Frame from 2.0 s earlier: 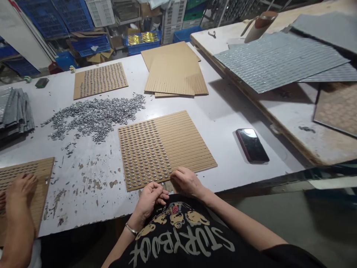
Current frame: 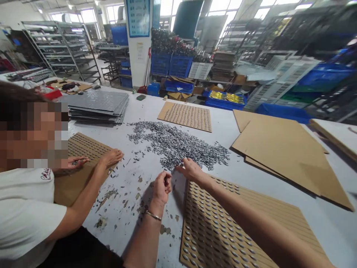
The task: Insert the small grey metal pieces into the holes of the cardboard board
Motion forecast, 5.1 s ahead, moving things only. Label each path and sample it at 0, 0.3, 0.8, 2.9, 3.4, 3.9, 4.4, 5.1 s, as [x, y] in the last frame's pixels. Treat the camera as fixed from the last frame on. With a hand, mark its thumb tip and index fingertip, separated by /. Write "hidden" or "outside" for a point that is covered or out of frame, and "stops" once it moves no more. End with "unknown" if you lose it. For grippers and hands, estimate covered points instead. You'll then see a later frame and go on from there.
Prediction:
handful of small grey metal pieces: hidden [173, 161] [168, 163] outside outside outside [240, 205] [239, 195]
left hand: [166, 171]/[169, 176] [160, 170]/[164, 174] [162, 172]/[166, 177] outside outside [315, 257]/[300, 264] [249, 197]/[243, 195] [246, 188]/[239, 186]
right hand: [179, 166]/[181, 164] [166, 162]/[174, 158] [168, 160]/[171, 161] outside outside [317, 267]/[307, 266] [249, 183]/[249, 185] [246, 180]/[246, 177]

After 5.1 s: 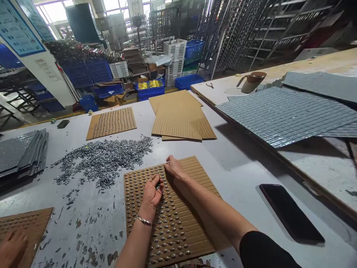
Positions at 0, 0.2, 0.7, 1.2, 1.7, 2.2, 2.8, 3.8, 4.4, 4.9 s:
handful of small grey metal pieces: [158, 185] [158, 185] [159, 183] [161, 187] [164, 189] [160, 189] [160, 191] [161, 192] [163, 191] [161, 188]
left hand: [159, 176]/[157, 177] [160, 175]/[158, 177] [161, 176]/[160, 174] [163, 178]/[162, 177] [168, 181]/[165, 181] [162, 180]/[161, 181] [163, 182]/[161, 181] [165, 183]/[163, 182] [167, 183]/[164, 183] [170, 185]/[165, 184]
right hand: [166, 164]/[166, 161] [164, 167]/[164, 169] [168, 166]/[168, 170] [168, 168]/[169, 169] [167, 179]/[168, 181] [170, 169]/[169, 171] [168, 167]/[169, 167] [170, 172]/[168, 174] [167, 177]/[167, 179] [168, 183]/[170, 187]

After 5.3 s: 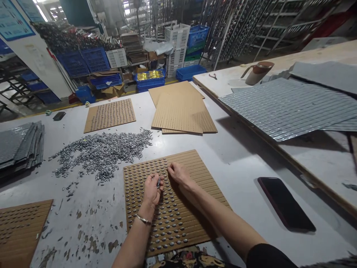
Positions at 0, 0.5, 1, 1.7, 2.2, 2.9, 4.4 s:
handful of small grey metal pieces: [158, 183] [161, 185] [155, 182] [160, 192] [161, 193] [161, 191] [159, 196]
left hand: [160, 174]/[157, 176] [164, 178]/[162, 175] [163, 176]/[161, 177] [164, 182]/[161, 181] [165, 185]/[163, 184] [164, 183]/[162, 183] [160, 183]/[159, 187]
right hand: [170, 167]/[170, 171] [167, 172]/[166, 174] [170, 170]/[171, 174] [165, 181]/[164, 181] [174, 177]/[175, 180] [171, 174]/[171, 172] [170, 173]/[171, 175]

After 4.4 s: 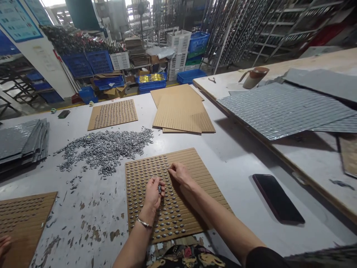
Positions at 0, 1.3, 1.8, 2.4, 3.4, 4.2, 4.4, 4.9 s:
handful of small grey metal pieces: [160, 189] [170, 196] [161, 192] [171, 198] [166, 198] [158, 193] [149, 195] [151, 198]
left hand: [160, 177]/[159, 181] [172, 185]/[170, 185] [164, 183]/[162, 183] [171, 186]/[169, 190] [169, 188]/[167, 187] [159, 184]/[160, 185] [151, 185]/[152, 184] [153, 188]/[153, 188]
right hand: [170, 169]/[171, 172] [175, 183]/[176, 187] [174, 175]/[173, 176] [174, 189]/[176, 194] [175, 185]/[174, 188] [180, 185]/[180, 189] [177, 191]/[175, 193] [176, 191]/[175, 194]

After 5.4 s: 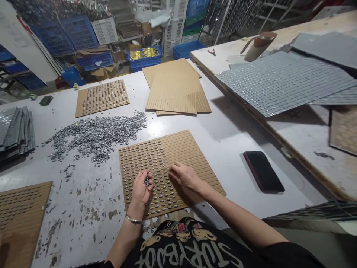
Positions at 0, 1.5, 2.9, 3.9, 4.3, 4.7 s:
handful of small grey metal pieces: [147, 180] [152, 182] [164, 190] [161, 188] [167, 190] [160, 189]
left hand: [148, 172]/[149, 172] [154, 173]/[153, 174] [166, 179]/[165, 179] [165, 180]/[163, 179] [169, 180]/[168, 182] [161, 177]/[160, 180]
right hand: [171, 172]/[171, 173] [168, 163]/[169, 167] [174, 168]/[172, 168] [170, 165]/[169, 164] [172, 179]/[171, 181] [172, 169]/[171, 172]

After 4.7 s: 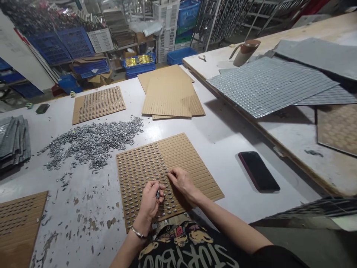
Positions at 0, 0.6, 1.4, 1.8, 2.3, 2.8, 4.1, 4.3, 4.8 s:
handful of small grey metal pieces: [158, 194] [169, 201] [167, 199] [169, 202] [153, 201] [156, 201] [165, 202] [170, 209] [172, 212]
left hand: [159, 182]/[158, 185] [169, 188]/[174, 188] [169, 189]/[168, 195] [170, 190]/[172, 191] [156, 186]/[156, 190] [160, 190]/[158, 190] [161, 188]/[169, 189] [167, 191]/[174, 193] [173, 196]/[174, 202]
right hand: [169, 173]/[169, 176] [172, 193]/[168, 194] [174, 190]/[174, 195] [176, 183]/[176, 185] [170, 178]/[170, 179] [171, 175]/[170, 174] [171, 193]/[165, 191] [171, 203]/[167, 202] [177, 200]/[179, 203]

